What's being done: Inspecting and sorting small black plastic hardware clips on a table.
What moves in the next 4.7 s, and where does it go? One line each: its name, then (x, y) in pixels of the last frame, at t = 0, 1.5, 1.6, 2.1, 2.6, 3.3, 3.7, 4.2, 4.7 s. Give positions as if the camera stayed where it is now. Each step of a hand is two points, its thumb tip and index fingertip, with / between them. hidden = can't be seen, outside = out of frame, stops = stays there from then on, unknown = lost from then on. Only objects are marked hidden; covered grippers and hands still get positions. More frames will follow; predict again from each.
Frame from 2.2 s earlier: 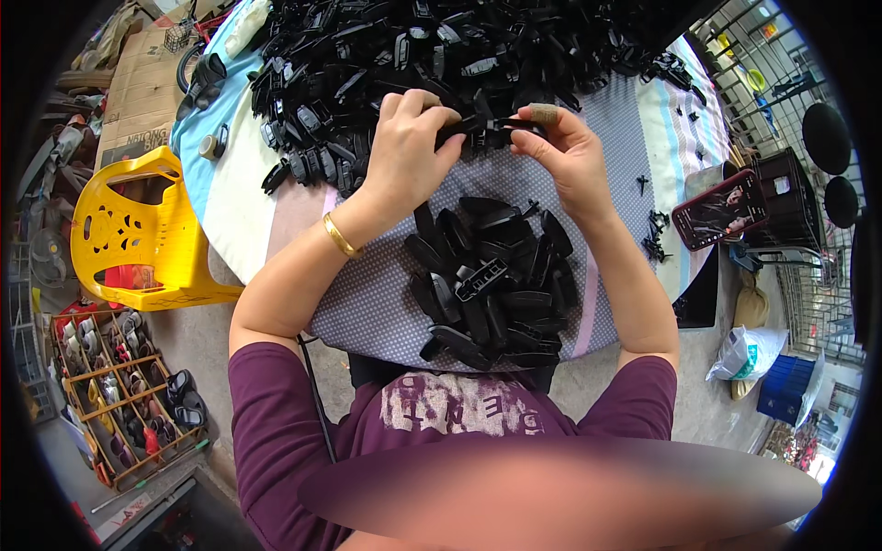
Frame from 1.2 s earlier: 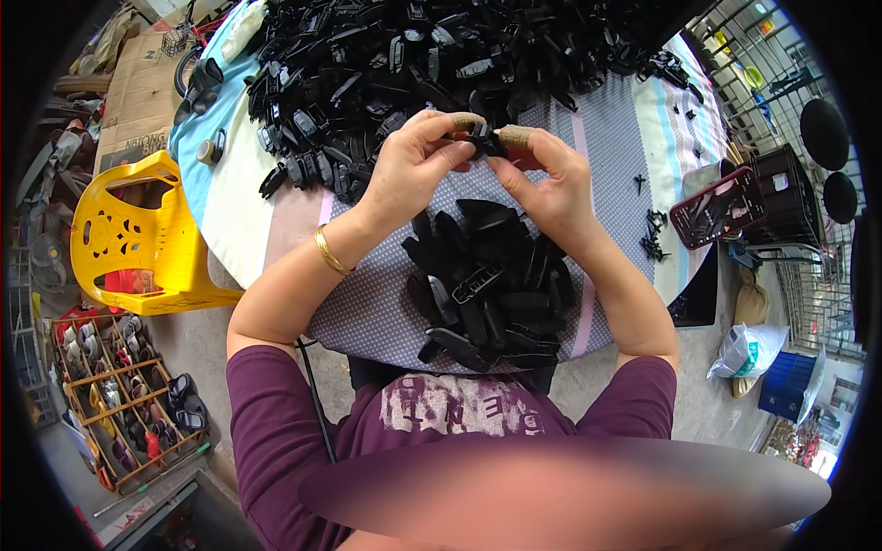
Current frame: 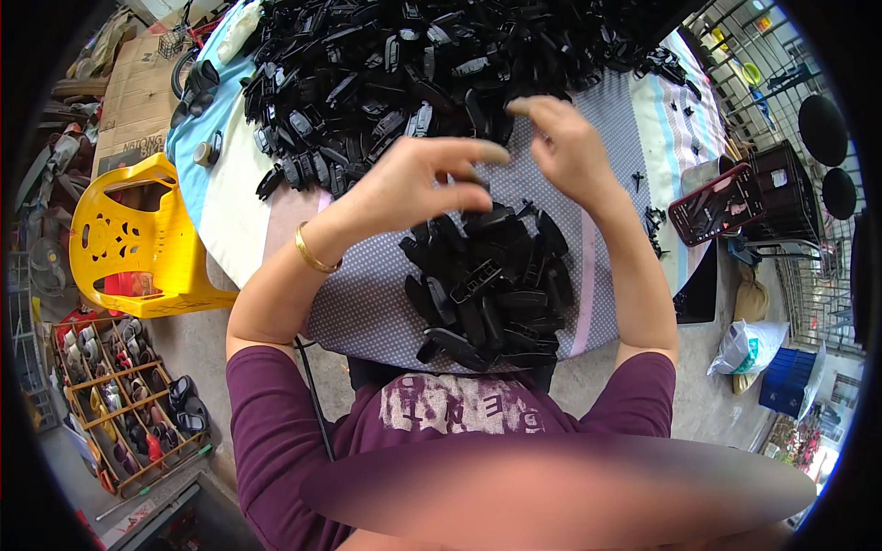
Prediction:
left hand: (484, 202)/(497, 163) (464, 165)/(466, 150) (465, 154)/(462, 138) (461, 173)/(465, 135) (467, 159)/(472, 117) (462, 150)/(476, 122) (469, 161)/(483, 127) (499, 213)/(510, 146) (503, 131)/(508, 92)
right hand: (523, 143)/(505, 114) (499, 167)/(502, 138) (511, 162)/(518, 138) (485, 184)/(482, 152) (481, 162)/(489, 132) (479, 163)/(488, 132) (470, 187)/(471, 156) (548, 110)/(553, 102) (542, 114)/(543, 97)

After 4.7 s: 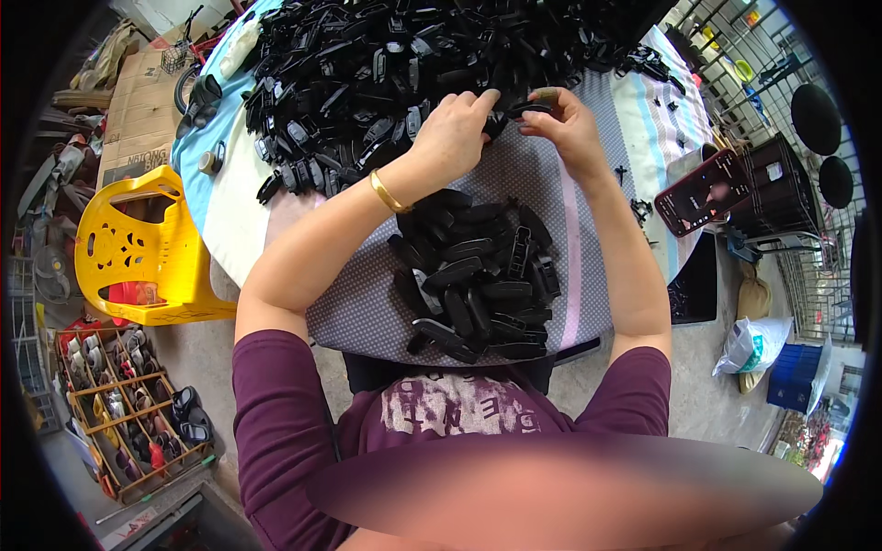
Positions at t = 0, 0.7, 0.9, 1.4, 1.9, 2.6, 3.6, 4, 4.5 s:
black plastic clip: (493, 123) (462, 130) (466, 134) (469, 148) (495, 232) hidden hidden hidden hidden
black plastic clip lever: (532, 109) (480, 138) hidden hidden hidden hidden hidden hidden hidden
black plastic clip: hidden hidden hidden hidden (491, 134) (468, 130) (471, 150) hidden hidden
left hand: (487, 134)/(490, 97) (449, 136)/(452, 114) (453, 143)/(457, 116) (453, 148)/(471, 129) (497, 209)/(519, 174) (463, 145)/(475, 112) (455, 144)/(475, 124) (500, 250)/(520, 223) (493, 144)/(494, 107)
right hand: (523, 115)/(524, 99) (475, 155)/(481, 137) (475, 158)/(481, 140) (456, 173)/(464, 149) (562, 100)/(573, 69) (500, 121)/(493, 104) (456, 173)/(464, 162) (552, 113)/(552, 93) (529, 118)/(532, 102)

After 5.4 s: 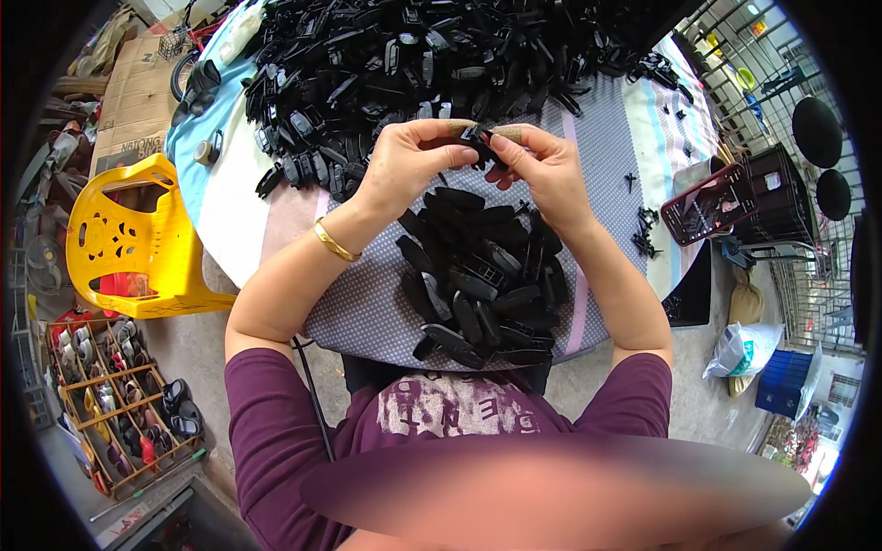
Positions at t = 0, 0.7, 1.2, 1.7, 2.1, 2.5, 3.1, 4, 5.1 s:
black plastic clip: (480, 143) (481, 152) (471, 287) hidden hidden hidden hidden hidden hidden
black plastic clip: hidden hidden (448, 120) (425, 113) (466, 140) (475, 145) (474, 144) hidden hidden
left hand: (466, 153)/(474, 126) (461, 150)/(478, 133) (495, 271)/(529, 234) (428, 162)/(424, 151) (461, 154)/(463, 116) (462, 153)/(464, 119) (456, 144)/(466, 109) (463, 188)/(458, 157) (446, 145)/(450, 94)
right hand: (495, 140)/(483, 138) (469, 176)/(470, 154) (563, 103)/(564, 89) (513, 126)/(508, 111) (483, 146)/(474, 142) (489, 144)/(476, 142) (469, 164)/(470, 154) (560, 109)/(564, 98) (491, 146)/(485, 118)

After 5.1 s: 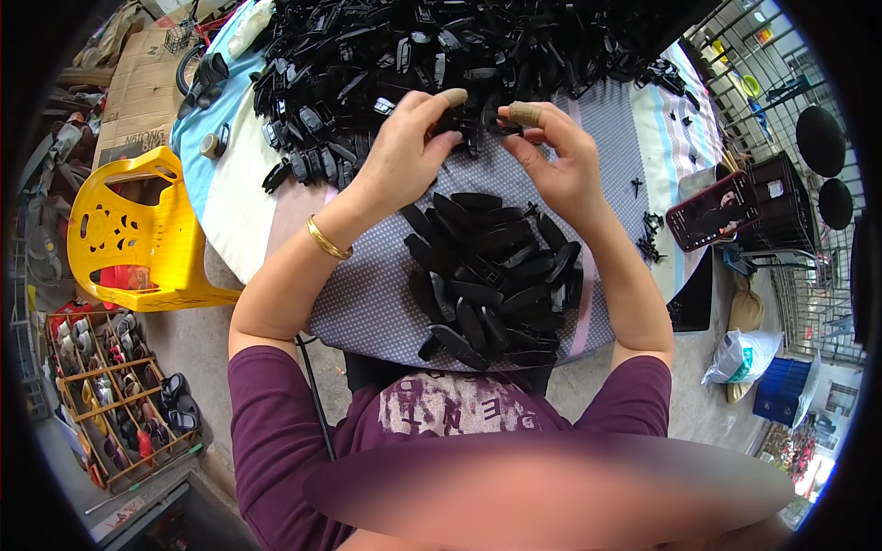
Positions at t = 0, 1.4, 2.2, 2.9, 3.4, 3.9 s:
black plastic clip: (452, 127) (484, 153) (480, 180) stops
black plastic clip: hidden hidden (434, 176) (474, 137) stops
left hand: (456, 144)/(462, 94) (469, 152)/(487, 129) (424, 184)/(426, 163) (465, 142)/(465, 117) (458, 143)/(475, 113) (464, 140)/(477, 111)
right hand: (502, 147)/(496, 119) (475, 179)/(477, 162) (532, 140)/(527, 130) (498, 140)/(484, 126) (494, 141)/(479, 128) (499, 138)/(486, 131)

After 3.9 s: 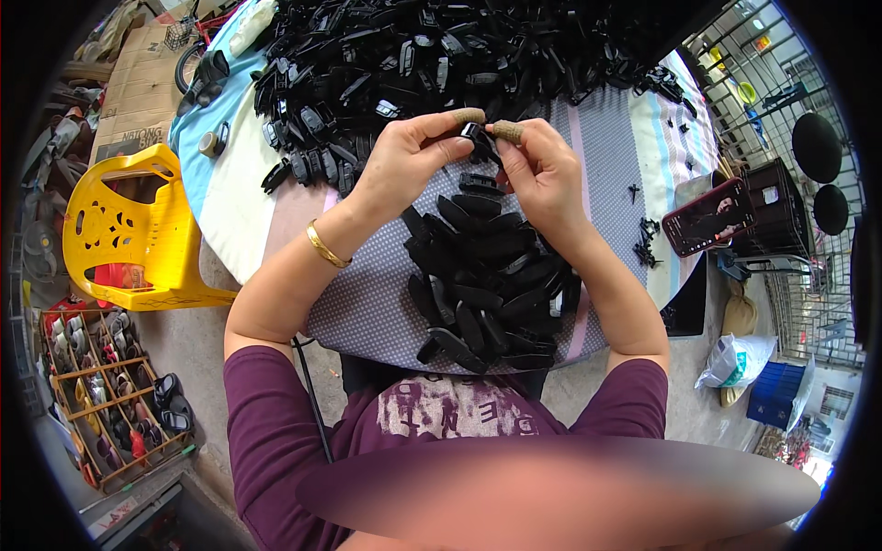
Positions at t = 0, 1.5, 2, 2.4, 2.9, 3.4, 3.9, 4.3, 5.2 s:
small pile of black plastic clips: (489, 282) (489, 282) (489, 282) (489, 282) (489, 282) (489, 282) (498, 288) (510, 312) (477, 356)
black plastic clip: hidden hidden (451, 150) (466, 138) (480, 139) (484, 152) hidden hidden hidden
left hand: (465, 144)/(479, 116) (461, 194)/(456, 173) (448, 131)/(450, 122) (450, 147)/(475, 113) (466, 151)/(475, 121) (462, 150)/(482, 129) (452, 193)/(469, 170) (477, 256)/(488, 228) (447, 396)/(491, 373)
right hand: (500, 144)/(488, 136) (556, 120)/(557, 96) (492, 157)/(482, 118) (486, 162)/(480, 130) (487, 159)/(485, 129) (475, 177)/(478, 148) (536, 217)/(487, 187) (536, 253)/(485, 209) (524, 376)/(522, 354)

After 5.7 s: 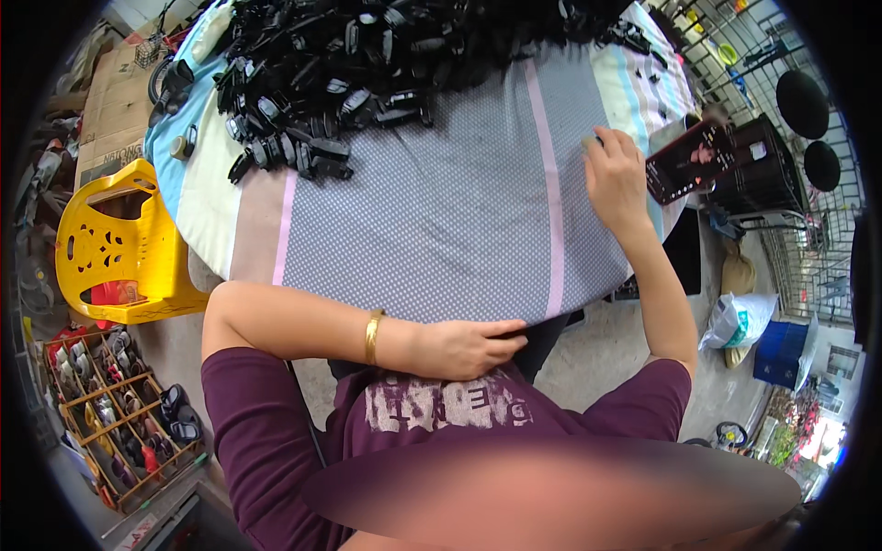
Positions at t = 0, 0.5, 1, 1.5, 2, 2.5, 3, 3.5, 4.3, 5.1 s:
large heap of black plastic parts: (386, 62) (386, 62) (389, 42) (404, 60) (411, 85) (395, 78) stops
black plastic clip: hidden hidden hidden hidden hidden hidden (440, 152) (421, 135) (440, 143) (468, 238)
left hand: (472, 368)/(493, 358) (345, 201)/(332, 135) (269, 43)/(257, 36) (303, 33)/(300, 23) (353, 30)/(347, 7) (458, 227)/(468, 190) (451, 175)/(445, 151) (433, 145)/(426, 113) (423, 149)/(425, 117) (460, 252)/(487, 218)
right hand: (584, 158)/(583, 139) outside outside (493, 17)/(490, 19) (512, 43)/(517, 29) (525, 87)/(532, 78) (522, 72)/(517, 42) (459, 144)/(438, 97) (450, 161)/(443, 133) (466, 185)/(461, 161)

